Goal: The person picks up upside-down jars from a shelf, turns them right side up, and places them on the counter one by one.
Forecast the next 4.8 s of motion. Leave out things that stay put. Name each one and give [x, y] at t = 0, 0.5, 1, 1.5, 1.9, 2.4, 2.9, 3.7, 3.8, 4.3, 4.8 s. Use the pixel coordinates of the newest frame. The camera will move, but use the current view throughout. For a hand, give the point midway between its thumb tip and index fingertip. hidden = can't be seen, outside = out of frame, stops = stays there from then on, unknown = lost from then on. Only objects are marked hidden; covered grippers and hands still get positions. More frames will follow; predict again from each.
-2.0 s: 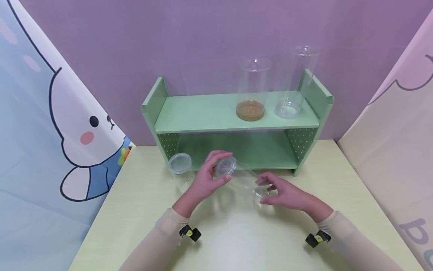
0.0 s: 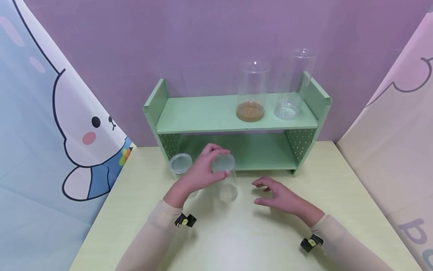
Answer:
left hand: [229, 164] [225, 162] [224, 163] [225, 164] [225, 164] [224, 161] [225, 160] [224, 159] [224, 159] [223, 158] [234, 131]
right hand: [252, 194] [252, 194] [253, 195] [252, 196] [254, 195] [264, 178] [299, 153] [314, 134] stops

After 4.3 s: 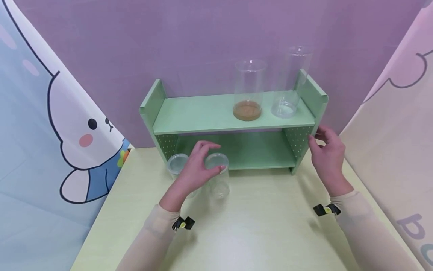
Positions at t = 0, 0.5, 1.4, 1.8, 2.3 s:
left hand: [221, 158] [231, 131] [241, 91] [243, 89] [246, 92]

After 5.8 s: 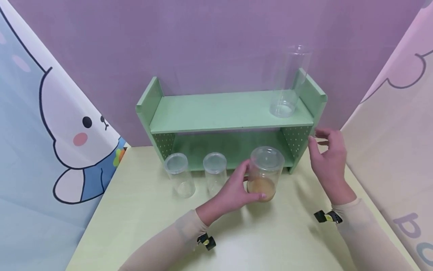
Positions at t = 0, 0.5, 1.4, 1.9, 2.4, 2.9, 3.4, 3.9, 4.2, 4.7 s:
clear jar with brown lid: [264, 175] [264, 175] [267, 176] [270, 171] [274, 170] [273, 171] [273, 172] [272, 176] [271, 179] [269, 182]
left hand: [261, 178] [261, 179] [262, 181] [260, 181] [259, 181] [257, 175] [253, 169] [257, 166] [260, 164] [265, 168]
right hand: [313, 134] [280, 153] [266, 163] [272, 158] [280, 157] [291, 163] [289, 174] [286, 179] [283, 181] [278, 177]

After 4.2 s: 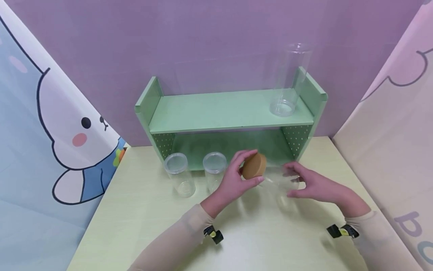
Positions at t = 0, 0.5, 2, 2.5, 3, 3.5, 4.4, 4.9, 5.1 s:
clear jar with brown lid: [271, 178] [269, 182] [268, 184] [266, 175] [262, 174] [260, 175] [250, 171] stops
left hand: [260, 164] [265, 168] [263, 170] [237, 161] [205, 154] [178, 149] [173, 150] stops
right hand: [284, 181] [278, 177] [270, 178] [270, 173] [264, 172] [262, 172] [251, 170] [251, 172] [251, 174]

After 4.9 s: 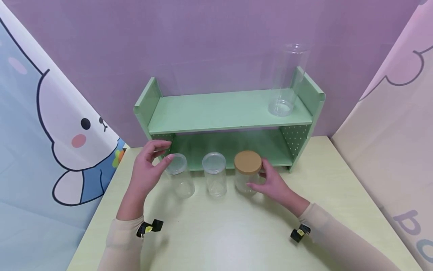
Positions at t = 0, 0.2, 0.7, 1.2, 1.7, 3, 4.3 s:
left hand: [170, 150] [169, 150] [168, 150] [163, 148] [149, 142] [151, 138] [151, 139]
right hand: [250, 172] [250, 174] [250, 176] [250, 178] [256, 179] [291, 119] [286, 78]

